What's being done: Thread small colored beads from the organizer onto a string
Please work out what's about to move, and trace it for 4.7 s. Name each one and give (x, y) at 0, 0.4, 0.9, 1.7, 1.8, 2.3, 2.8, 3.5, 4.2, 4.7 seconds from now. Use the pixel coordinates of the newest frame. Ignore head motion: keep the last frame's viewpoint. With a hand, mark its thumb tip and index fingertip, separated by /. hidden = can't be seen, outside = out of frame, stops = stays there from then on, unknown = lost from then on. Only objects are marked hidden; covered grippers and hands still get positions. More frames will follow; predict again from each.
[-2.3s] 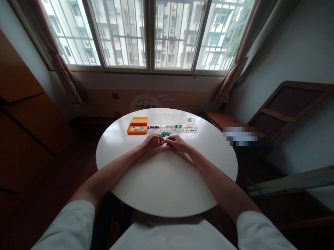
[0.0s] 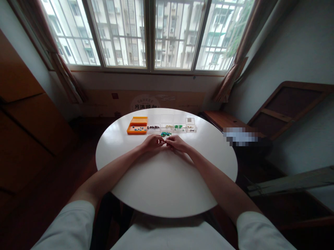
thin beading string: (165, 142) (165, 142) (165, 142) (165, 141) (165, 141) (165, 141) (165, 141) (155, 130) (151, 130) (151, 127)
left hand: (165, 143)/(165, 144) (164, 143)/(165, 143) (164, 143)/(165, 143) (164, 142)/(165, 142) (164, 142)/(165, 141) (164, 142)/(165, 142) (164, 142)/(165, 142) (155, 131)/(154, 131) (151, 129)/(150, 130) (152, 126)/(151, 125)
right hand: (165, 141)/(166, 145) (165, 141)/(165, 145) (165, 141)/(166, 145) (165, 140)/(165, 145) (165, 141)/(166, 144) (165, 141)/(166, 144) (165, 141)/(166, 144) (165, 141)/(164, 143) (164, 141)/(164, 143) (180, 135)/(178, 135)

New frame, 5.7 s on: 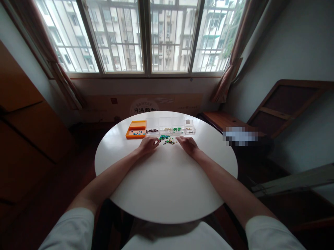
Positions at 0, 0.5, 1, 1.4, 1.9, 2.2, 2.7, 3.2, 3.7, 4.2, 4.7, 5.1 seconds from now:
thin beading string: (159, 141) (160, 141) (160, 140) (160, 140) (157, 141) (157, 140) (164, 142) (165, 144) stops
left hand: (158, 142)/(159, 143) (159, 143)/(160, 141) (159, 143)/(160, 140) (159, 143)/(161, 140) (156, 143)/(157, 142) (157, 141)/(156, 143) (165, 141)/(164, 145) (167, 143)/(165, 146) (167, 145)/(167, 143) stops
right hand: (180, 141)/(178, 141) (177, 141)/(175, 140) (177, 142)/(175, 141) (177, 142)/(175, 141) (178, 142)/(175, 142) (178, 142)/(175, 141) (167, 144)/(166, 143) stops

